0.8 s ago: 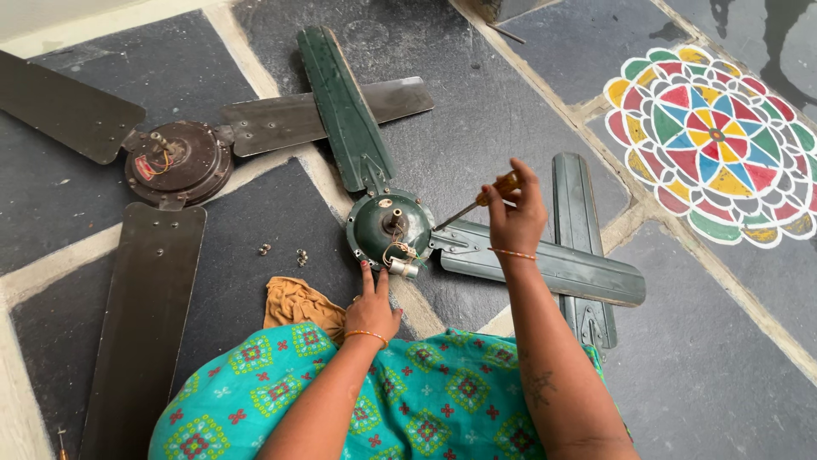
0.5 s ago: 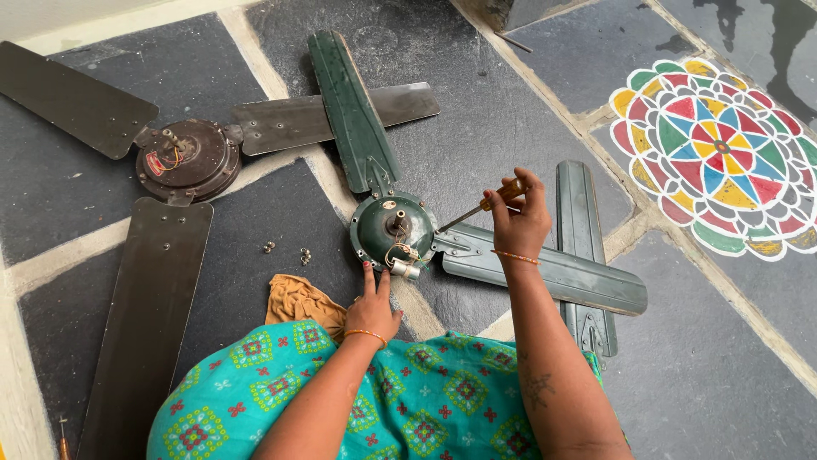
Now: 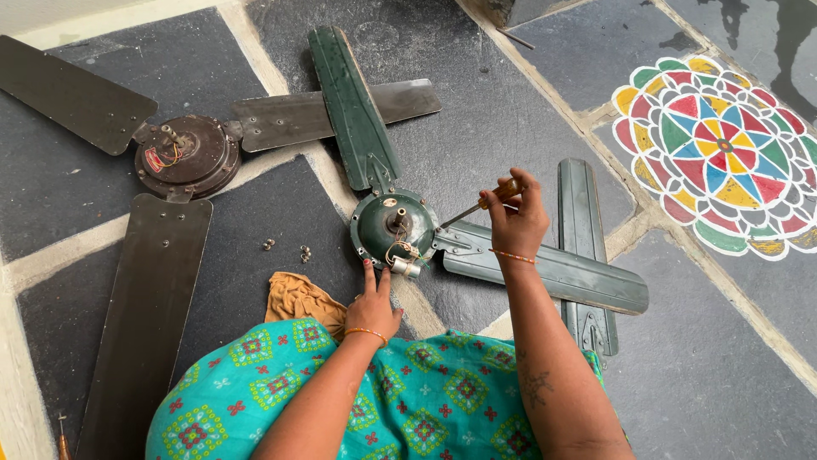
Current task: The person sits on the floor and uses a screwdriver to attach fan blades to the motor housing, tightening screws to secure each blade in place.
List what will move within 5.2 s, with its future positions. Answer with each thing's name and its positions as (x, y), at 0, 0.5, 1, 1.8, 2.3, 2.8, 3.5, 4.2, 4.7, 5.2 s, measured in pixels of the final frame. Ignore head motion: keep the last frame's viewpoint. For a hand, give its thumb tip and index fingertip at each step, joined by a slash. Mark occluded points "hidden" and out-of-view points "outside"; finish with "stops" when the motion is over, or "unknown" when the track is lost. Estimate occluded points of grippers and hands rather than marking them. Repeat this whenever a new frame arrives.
right hand: (486, 191)/(511, 171) (480, 191)/(506, 171) (483, 188)/(504, 161) (491, 178)/(496, 156) (490, 174)/(514, 168) (484, 176)/(500, 173) (493, 178)/(501, 169) (497, 172)/(503, 172) (489, 182)/(505, 175) (493, 176)/(504, 165)

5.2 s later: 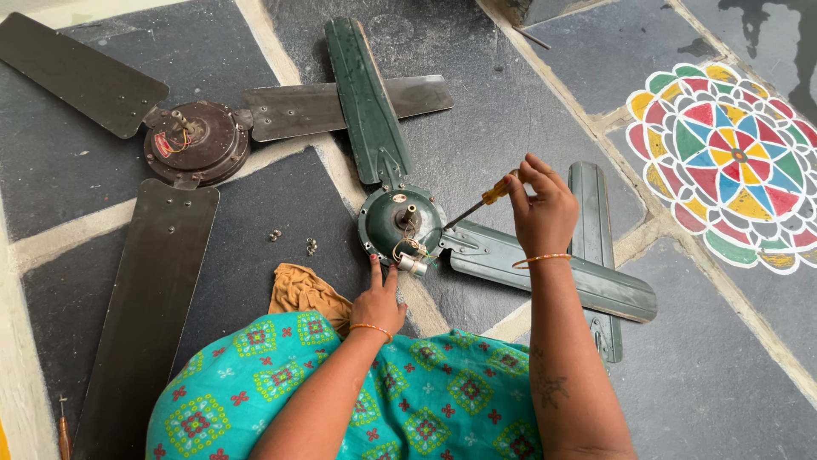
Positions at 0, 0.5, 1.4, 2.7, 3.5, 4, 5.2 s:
right hand: (509, 176)/(521, 165) (510, 178)/(516, 178) (508, 177)/(519, 166) (507, 176)/(512, 164) (511, 177)/(522, 162) (507, 179)/(523, 172) (496, 182)/(504, 167)

